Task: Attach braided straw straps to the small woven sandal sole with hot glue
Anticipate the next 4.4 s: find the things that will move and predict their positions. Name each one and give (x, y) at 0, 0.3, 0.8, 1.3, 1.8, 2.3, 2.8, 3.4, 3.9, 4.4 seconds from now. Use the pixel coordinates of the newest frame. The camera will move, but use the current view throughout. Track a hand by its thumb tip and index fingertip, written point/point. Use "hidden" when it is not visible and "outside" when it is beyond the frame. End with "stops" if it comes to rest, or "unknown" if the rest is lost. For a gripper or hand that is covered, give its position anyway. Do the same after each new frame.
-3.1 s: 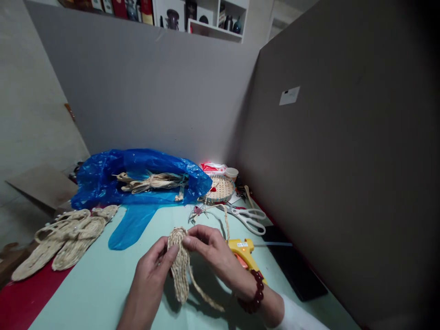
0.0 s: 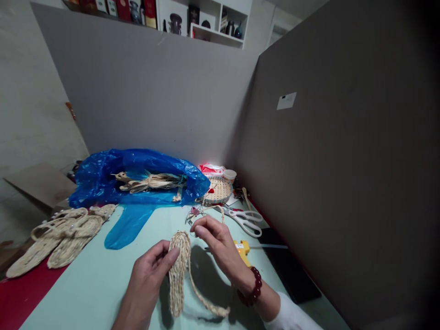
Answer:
small woven straw sole with trailing braid: (178, 270) (180, 273) (180, 277) (182, 284) (179, 273) (180, 278) (173, 278) (174, 269) (169, 270) (165, 267)
left hand: (183, 246)/(181, 255) (185, 247)/(181, 259) (186, 252)/(183, 266) (190, 255)/(184, 270) (182, 246)/(180, 258) (175, 248)/(180, 260) (155, 246)/(155, 250) (173, 250)/(165, 252) (171, 247)/(162, 252) (166, 239)/(160, 244)
right hand: (196, 225)/(194, 234) (185, 241)/(184, 244) (188, 239)/(197, 257) (186, 241)/(209, 257) (195, 227)/(190, 234) (183, 249)/(182, 257) (182, 249)/(178, 258) (178, 251)/(173, 261) (176, 261)/(173, 266) (171, 269)/(168, 267)

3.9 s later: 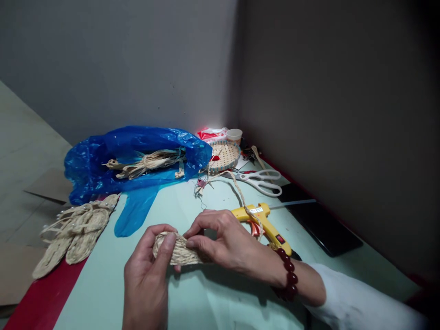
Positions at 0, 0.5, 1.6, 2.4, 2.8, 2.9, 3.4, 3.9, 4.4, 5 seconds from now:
small woven straw sole with trailing braid: (181, 251) (177, 249) (186, 228) (198, 245) (199, 259) (203, 269) (210, 272) (210, 271) (205, 292) (199, 254)
left hand: (177, 230)/(171, 234) (170, 222)/(167, 225) (169, 219)/(170, 210) (174, 219)/(176, 222) (178, 222)/(179, 232) (182, 225)/(182, 238) (187, 224)/(183, 244) (183, 221)/(181, 241) (153, 218)/(155, 236) (193, 239)/(195, 231)
right hand: (187, 241)/(185, 247) (184, 249)/(180, 247) (201, 207)/(194, 211) (186, 233)/(197, 233) (183, 239)/(193, 242) (182, 240)/(197, 246) (185, 242)/(200, 246) (181, 246)/(196, 250) (179, 260)/(190, 261) (188, 232)/(196, 220)

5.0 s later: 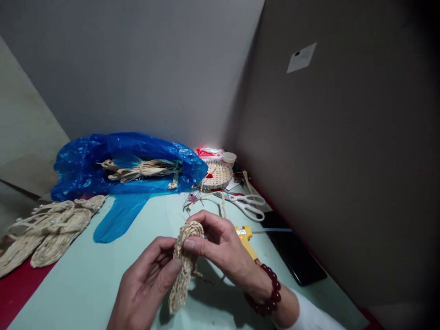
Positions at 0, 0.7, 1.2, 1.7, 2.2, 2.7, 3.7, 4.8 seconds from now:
small woven straw sole with trailing braid: (185, 266) (189, 266) (188, 265) (192, 280) (187, 262) (172, 252) (174, 253) (174, 244)
left hand: (182, 251)/(183, 244) (188, 257)/(183, 267) (187, 252)/(182, 261) (178, 251)/(181, 237) (175, 246)/(178, 240) (167, 239)/(165, 228) (153, 231)/(157, 221) (154, 230)/(147, 223)
right hand: (179, 243)/(187, 233) (182, 240)/(184, 248) (181, 238)/(181, 240) (183, 254)/(171, 220) (181, 239)/(176, 219) (175, 250)/(174, 254) (240, 202)/(234, 204) (244, 207)/(244, 202)

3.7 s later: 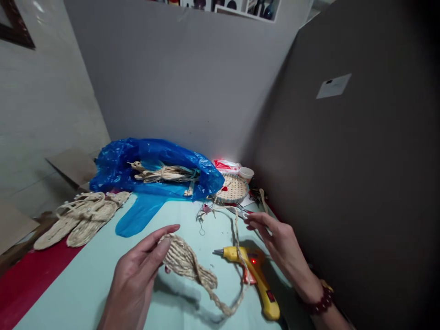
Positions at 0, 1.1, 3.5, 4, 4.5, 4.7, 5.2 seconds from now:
small woven straw sole with trailing braid: (186, 261) (186, 252) hidden hidden hidden (197, 265) (183, 240)
white-handled scissors: (246, 215) (257, 222) (237, 251) (237, 252) (236, 251) (243, 238) (256, 212)
left hand: (171, 236)/(173, 226) (171, 234)/(164, 226) unknown
right hand: (255, 221)/(248, 222) (257, 227)/(258, 222) (265, 268)/(239, 232) (268, 268)/(236, 238) (260, 262)/(236, 246) (251, 251)/(241, 239) (259, 226)/(257, 215)

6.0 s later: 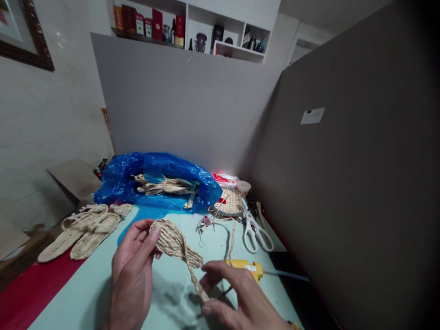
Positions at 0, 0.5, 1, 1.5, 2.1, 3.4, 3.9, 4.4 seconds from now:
small woven straw sole with trailing braid: (175, 244) (188, 250) (191, 264) (195, 267) (210, 300) (174, 264) (158, 247) (161, 255)
left hand: (166, 222)/(157, 223) (181, 230)/(179, 228) (190, 244)/(189, 243) (191, 244)/(188, 240) (212, 265)/(203, 270) (170, 250)/(174, 237) (158, 235)/(159, 227) (160, 239)/(163, 235)
right hand: (206, 298)/(206, 266) (224, 292)/(215, 277) (245, 268)/(235, 268) (250, 265)/(240, 271) (254, 258)/(255, 279) (268, 243)/(269, 267) (248, 285)/(251, 285) (256, 280)/(245, 277)

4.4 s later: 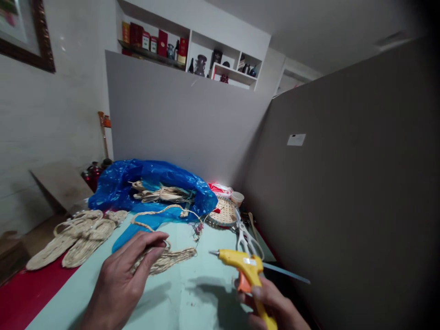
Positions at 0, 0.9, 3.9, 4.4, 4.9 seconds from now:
small woven straw sole with trailing braid: (165, 259) (179, 288) (179, 286) (178, 288) (176, 290)
yellow hot glue gun: (249, 270) (246, 279) hidden hidden (245, 277)
left hand: (164, 245)/(167, 241) (174, 264)/(176, 259) (172, 264)/(180, 258) (168, 265)/(179, 259) (164, 267)/(175, 260)
right hand: (249, 284)/(239, 283) (252, 303)/(234, 284) unknown

